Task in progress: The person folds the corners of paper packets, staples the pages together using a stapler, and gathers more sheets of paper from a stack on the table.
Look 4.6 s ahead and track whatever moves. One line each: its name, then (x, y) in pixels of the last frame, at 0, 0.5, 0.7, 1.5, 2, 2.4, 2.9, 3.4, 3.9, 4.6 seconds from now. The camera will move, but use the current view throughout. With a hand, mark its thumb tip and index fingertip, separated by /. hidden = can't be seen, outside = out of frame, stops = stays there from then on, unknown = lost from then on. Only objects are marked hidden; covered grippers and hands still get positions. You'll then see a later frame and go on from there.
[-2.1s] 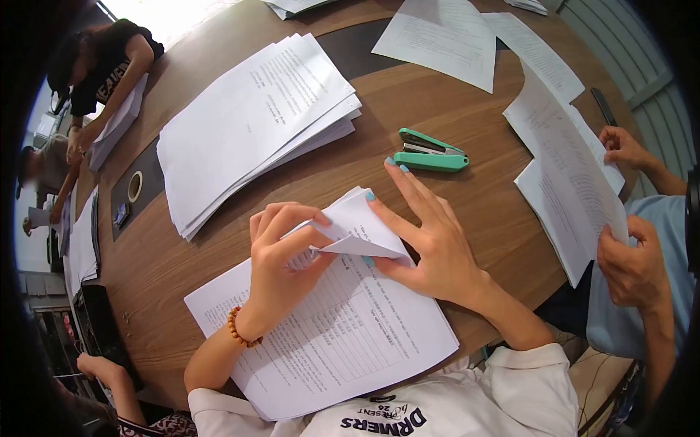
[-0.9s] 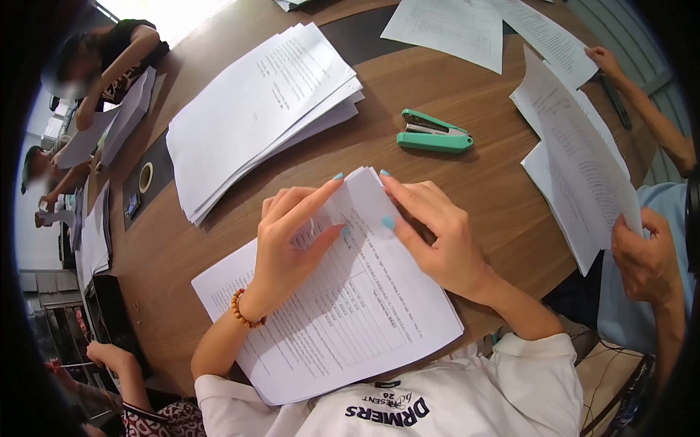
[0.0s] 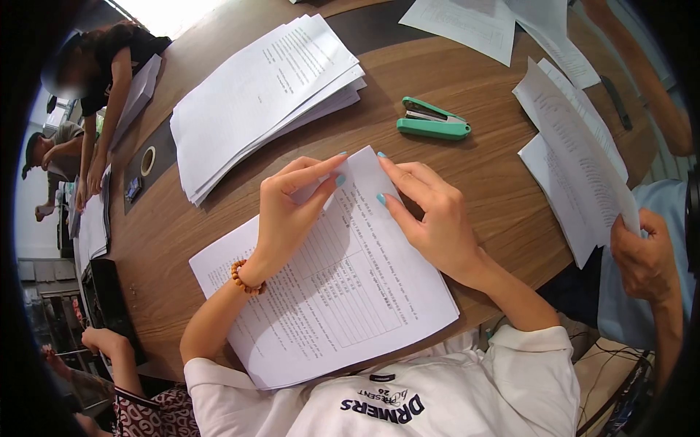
green stapler: (433, 120) (429, 104) (424, 132) (389, 158) (389, 150) (455, 134) (462, 133) (454, 133) (432, 150) (447, 145)
printed paper packet: (328, 284) (332, 279) (332, 280) (326, 281) (328, 280) (317, 274) (276, 173) (250, 88) (261, 100) (261, 100)
left hand: (334, 183)/(345, 154) (334, 180)/(334, 164) (333, 182)/(335, 167) (332, 185)/(336, 171) (333, 185)/(336, 168) (254, 236)/(255, 218) (141, 70)/(136, 56) (257, 127)/(261, 106) (325, 209)/(316, 169) (328, 218)/(328, 170)
right hand: (390, 200)/(385, 160) (426, 125)/(433, 99) (416, 163)/(419, 136) (377, 186)/(403, 159) (375, 179)/(389, 152) (447, 133)/(443, 138) (457, 125)/(443, 129) (444, 137)/(441, 132) (408, 174)/(424, 118) (373, 230)/(375, 172)

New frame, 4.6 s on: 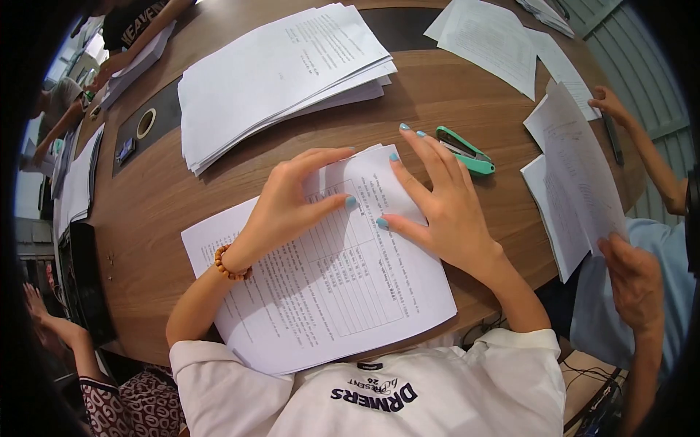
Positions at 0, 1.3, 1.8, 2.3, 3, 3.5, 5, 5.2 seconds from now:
left hand: (346, 204)/(352, 156) (336, 209)/(333, 195) (335, 209)/(349, 203) (329, 204)/(334, 198) (328, 204)/(333, 198) (334, 206)/(340, 178) (325, 231)/(318, 163) (320, 238)/(316, 198)
right hand: (388, 222)/(399, 166) (391, 217)/(392, 158) (393, 225)/(385, 174) (394, 220)/(394, 165) (393, 221)/(390, 168) (392, 217)/(396, 154) (391, 273)/(384, 268) (376, 301)/(369, 293)

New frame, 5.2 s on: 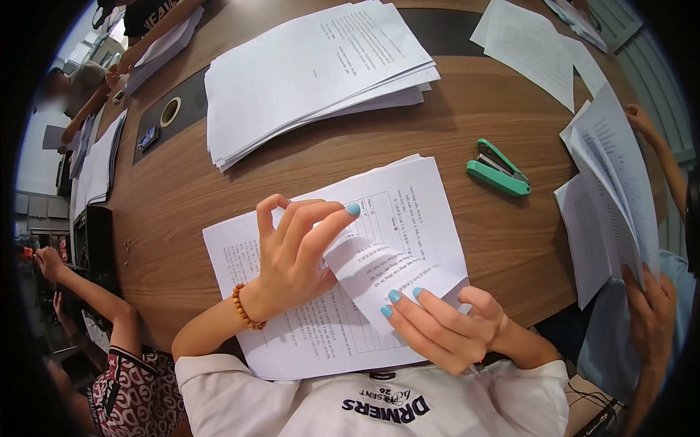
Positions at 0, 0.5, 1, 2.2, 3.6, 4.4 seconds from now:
green stapler: (499, 170) (499, 170) (499, 170) (487, 171) (468, 176) (510, 161)
printed paper packet: (345, 284) (346, 285) (358, 282) (359, 275) hidden (350, 272)
left hand: (349, 250)/(351, 213) (361, 259)/(341, 262) (366, 235)/(370, 143) (376, 186)/(394, 166) unknown
right hand: (402, 321)/(396, 313) (401, 337)/(395, 323) (437, 199)/(435, 180) (475, 201)/(479, 164) (452, 202)/(474, 173) (493, 173)/(499, 164)

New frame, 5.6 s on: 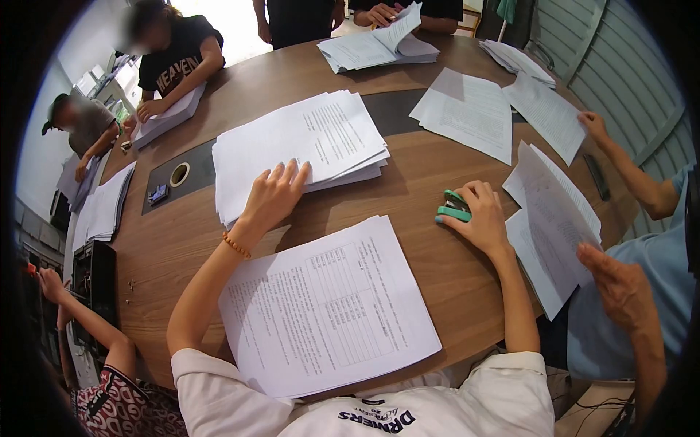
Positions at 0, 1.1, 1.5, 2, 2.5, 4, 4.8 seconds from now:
printed paper packet: (295, 142) (286, 151) (298, 156) stops
printed paper packet: (328, 308) (328, 308) (328, 308) (332, 319) stops
left hand: (297, 187)/(303, 166) (209, 155)/(227, 151) (248, 171)/(250, 151) (370, 244)/(370, 221) (366, 248)/(369, 220) (363, 257)/(358, 228) (352, 260)/(356, 254)
right hand: (442, 220)/(456, 192) (352, 126)/(354, 120) (405, 173)/(401, 153) (390, 253)/(391, 228) (391, 256)/(397, 224) (390, 267)/(380, 234) (393, 248)/(388, 216)

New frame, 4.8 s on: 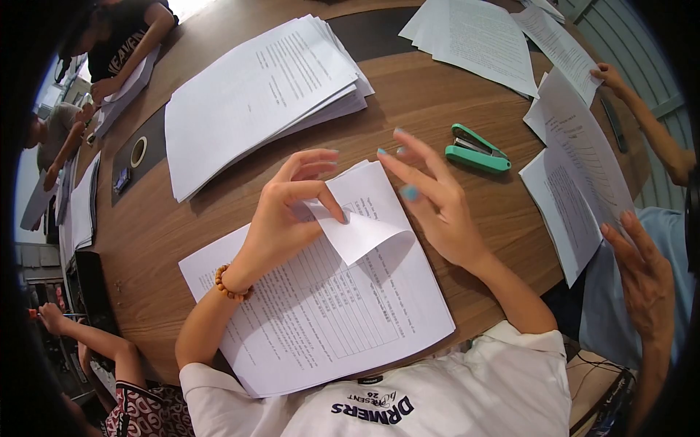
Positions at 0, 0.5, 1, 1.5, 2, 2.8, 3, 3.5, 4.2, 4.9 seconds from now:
left hand: (335, 228)/(338, 221) (330, 228)/(340, 220) (342, 226)/(344, 213) (335, 232)/(348, 221) (340, 225)/(347, 208) (340, 226)/(353, 204) (337, 235)/(353, 220) (342, 224)/(356, 193) (339, 228)/(351, 215) (337, 203)/(357, 165)
right hand: (388, 210)/(379, 165) (378, 212)/(367, 183) (386, 195)/(386, 147) (385, 199)/(383, 181) (388, 198)/(385, 173) (385, 197)/(381, 172) (389, 194)/(379, 174) (391, 189)/(385, 162) (383, 196)/(379, 179) (385, 193)/(380, 176)

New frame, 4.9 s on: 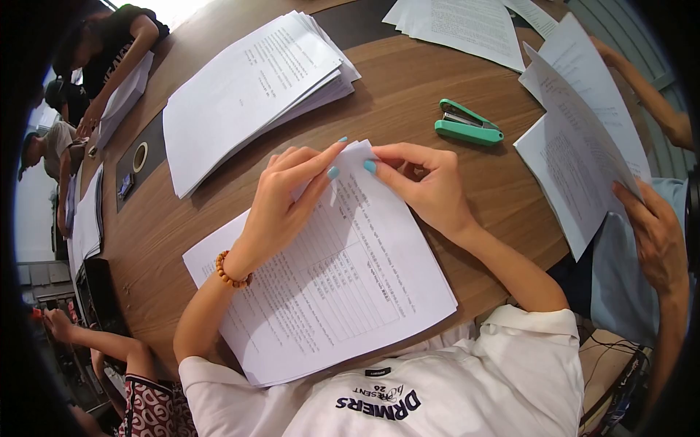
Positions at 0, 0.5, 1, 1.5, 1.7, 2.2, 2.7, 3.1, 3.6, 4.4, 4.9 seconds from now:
green stapler: (468, 125) (468, 125) (468, 125) (468, 125) (468, 125) (468, 125) (456, 124) (443, 122) (398, 155) (390, 151) (402, 144)
printed paper packet: (326, 273) (328, 276) (327, 278) (328, 276) (329, 277) (325, 277) (317, 275) (316, 275) (310, 278) stops
left hand: (328, 183)/(344, 144) (331, 161)/(348, 135) (335, 161)/(350, 135) (343, 158)/(352, 135) (342, 158)/(351, 135) (337, 161)/(351, 133) (341, 166)/(353, 132) (340, 164)/(348, 149) (338, 169)/(347, 157) (344, 167)/(334, 158) (343, 165)/(332, 153)
right hand: (373, 169)/(368, 153) (370, 169)/(366, 135) (367, 173)/(366, 130) (370, 154)/(363, 143) (373, 154)/(366, 137) (373, 152)/(366, 135) (437, 145)/(449, 96) (423, 121)/(419, 100) (376, 188)/(391, 146) (370, 179)/(392, 145) (376, 175)/(386, 141)

